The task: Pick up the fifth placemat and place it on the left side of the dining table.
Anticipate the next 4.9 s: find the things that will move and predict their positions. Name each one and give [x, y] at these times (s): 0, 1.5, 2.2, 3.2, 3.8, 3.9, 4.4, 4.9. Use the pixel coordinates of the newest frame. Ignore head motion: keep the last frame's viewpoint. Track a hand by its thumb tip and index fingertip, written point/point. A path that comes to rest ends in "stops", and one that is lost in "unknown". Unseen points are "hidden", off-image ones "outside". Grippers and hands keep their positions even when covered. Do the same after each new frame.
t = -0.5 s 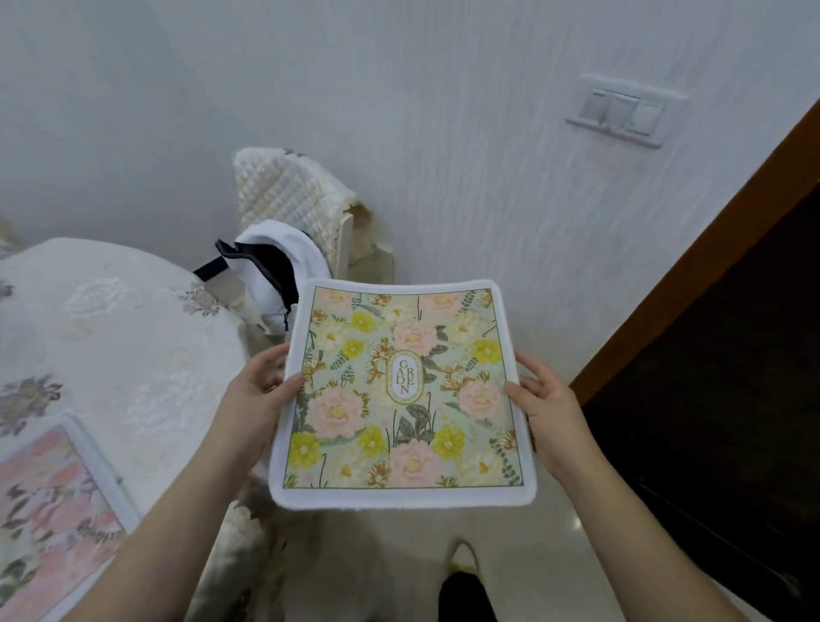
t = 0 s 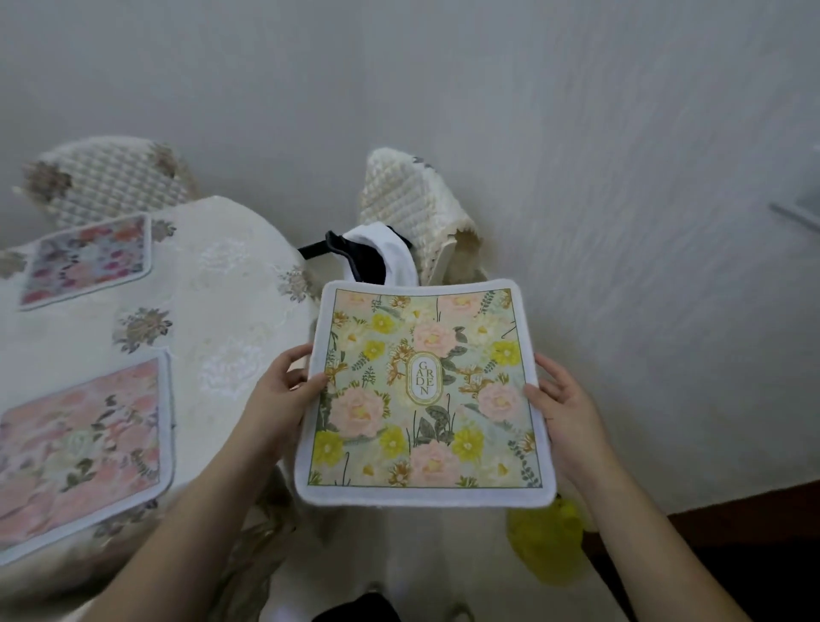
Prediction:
green placemat with yellow and pink flowers: [424, 383] [291, 262] [240, 278] [228, 285] [229, 287] [229, 287] [227, 280] [230, 287]
left hand: [325, 372]/[319, 349] [225, 302]/[211, 305] [215, 331]/[199, 333] [236, 328]/[224, 337] [238, 329]/[228, 337] [237, 330]/[228, 338] [219, 318]/[201, 329] [200, 311]/[174, 316]
right hand: [520, 385]/[528, 354] [331, 221]/[320, 206] [257, 230]/[242, 225] [221, 246]/[210, 248] [229, 243]/[218, 250] [230, 244]/[218, 251] [213, 254]/[197, 257] [193, 307]/[171, 309]

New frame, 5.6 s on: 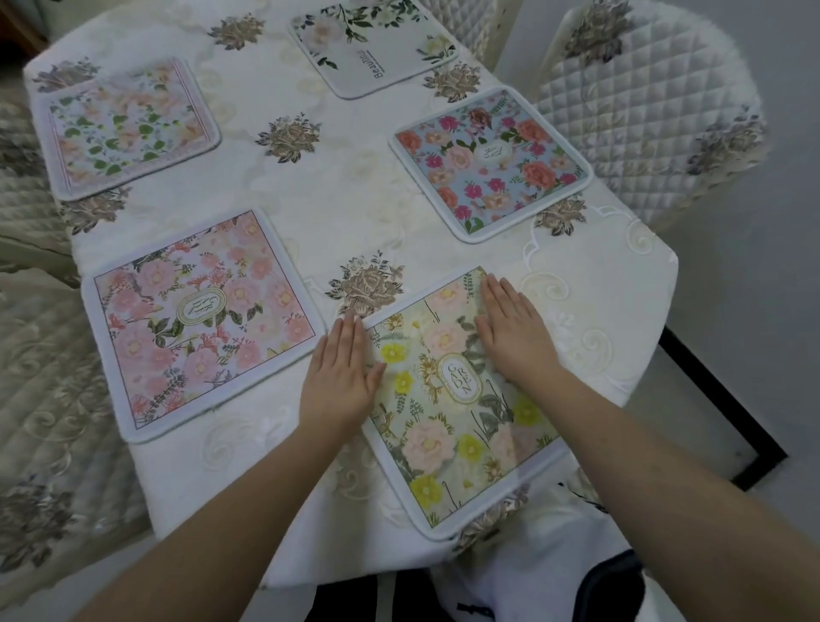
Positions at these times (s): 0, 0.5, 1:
left hand: [381, 358]/[355, 318] [467, 474]/[445, 423] [421, 458]/[402, 399]
right hand: [481, 315]/[487, 280] [470, 412]/[470, 374] [532, 382]/[544, 344]

